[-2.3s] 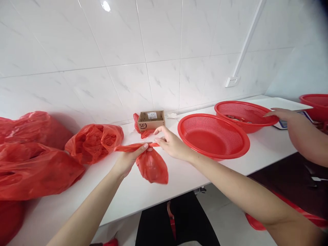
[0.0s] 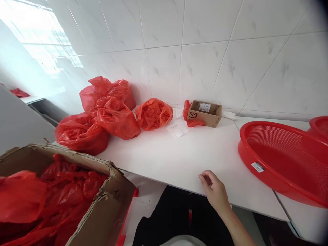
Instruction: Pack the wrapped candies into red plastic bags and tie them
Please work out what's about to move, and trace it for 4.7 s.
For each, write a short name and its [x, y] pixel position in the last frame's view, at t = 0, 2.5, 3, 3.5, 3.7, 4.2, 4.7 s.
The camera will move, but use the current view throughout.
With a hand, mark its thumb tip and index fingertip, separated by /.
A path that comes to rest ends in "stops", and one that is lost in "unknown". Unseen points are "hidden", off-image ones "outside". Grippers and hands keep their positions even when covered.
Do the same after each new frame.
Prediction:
red plastic colander basket: [321, 128] [259, 152] [267, 145] stops
red plastic bag: hidden hidden hidden [161, 109] [170, 127] [176, 142] [178, 137]
red plastic bag: hidden hidden hidden hidden [160, 126] [168, 138] [191, 140]
red candy packet with white dots: hidden [267, 175] [262, 166] stops
small dark red candy packet: hidden [238, 137] [249, 136] stops
right hand: [201, 177]/[202, 179] [313, 202]/[314, 197] [256, 194]/[270, 186] [236, 192]/[238, 185] [221, 183]/[219, 181] [168, 149]/[168, 140] [199, 145]/[194, 145]

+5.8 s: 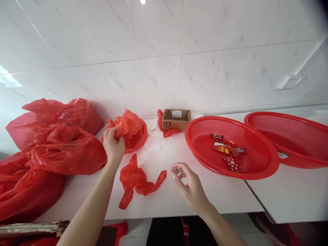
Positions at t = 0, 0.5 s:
red plastic bag: [128, 126] [133, 141]
left hand: [123, 135]/[120, 127] [136, 141]/[132, 136]
right hand: [174, 175]/[171, 170] [171, 192]/[170, 177]

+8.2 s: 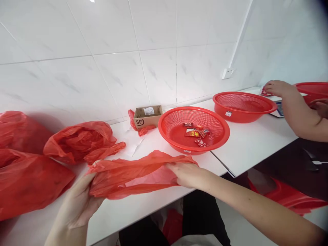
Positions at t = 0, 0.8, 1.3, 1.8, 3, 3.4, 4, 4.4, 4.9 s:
red plastic bag: [141, 176] [154, 180] [171, 186] [162, 186] [158, 183] [158, 186] [150, 173] [152, 171] [152, 175]
red candy packet with white dots: [200, 143] [200, 143] [193, 134] [153, 182] [153, 182] [153, 182] [153, 182] hidden hidden
red and yellow candy packet: [193, 133] [193, 133] [193, 133] [193, 133] hidden [182, 136] [152, 167] [144, 179] [144, 179]
small dark red candy packet: [188, 124] [188, 124] [188, 124] [188, 124] [188, 124] [188, 124] [188, 124] [188, 124] [185, 131]
left hand: [107, 169]/[106, 164] [126, 179]/[130, 165] [141, 169]/[142, 158] [138, 168]/[135, 157] [132, 171]/[129, 161] [131, 177]/[129, 166] [130, 174]/[127, 160] [123, 171]/[123, 157] [128, 172]/[128, 155]
right hand: [173, 181]/[161, 166] [169, 162]/[157, 157] [193, 139]/[190, 137] [189, 133]/[185, 127] unknown

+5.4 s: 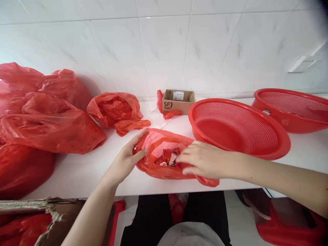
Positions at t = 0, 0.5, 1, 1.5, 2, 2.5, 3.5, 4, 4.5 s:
red plastic bag: [169, 155] [160, 142] [164, 148] [173, 158] [168, 151] [173, 153] [174, 154] [179, 156] [179, 152]
left hand: [148, 147]/[147, 129] [121, 130]/[119, 126] [115, 112]/[113, 121] [174, 141]/[174, 109] [172, 106]/[169, 123] [154, 129]/[171, 120] [162, 114]/[173, 125] [172, 122]/[177, 123] [167, 138]/[168, 135]
right hand: [182, 172]/[178, 167] [216, 119]/[205, 124] [227, 98]/[220, 101] [193, 109]/[183, 108] [182, 112]/[181, 107] [170, 115]/[160, 114] [185, 101]/[181, 102] [179, 113]/[177, 115] [174, 133]/[170, 127]

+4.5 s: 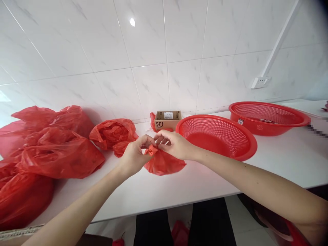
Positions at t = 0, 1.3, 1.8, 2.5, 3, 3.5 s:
red plastic bag: [164, 161] hidden outside hidden hidden hidden
red plastic bag: [121, 148] [121, 148] [121, 148] [131, 141] [157, 156] [162, 166]
right hand: [159, 146]/[155, 142] [150, 162]/[152, 165] [162, 168]/[164, 171] [163, 164]/[162, 159] [171, 154]/[170, 157] [170, 159]/[169, 162]

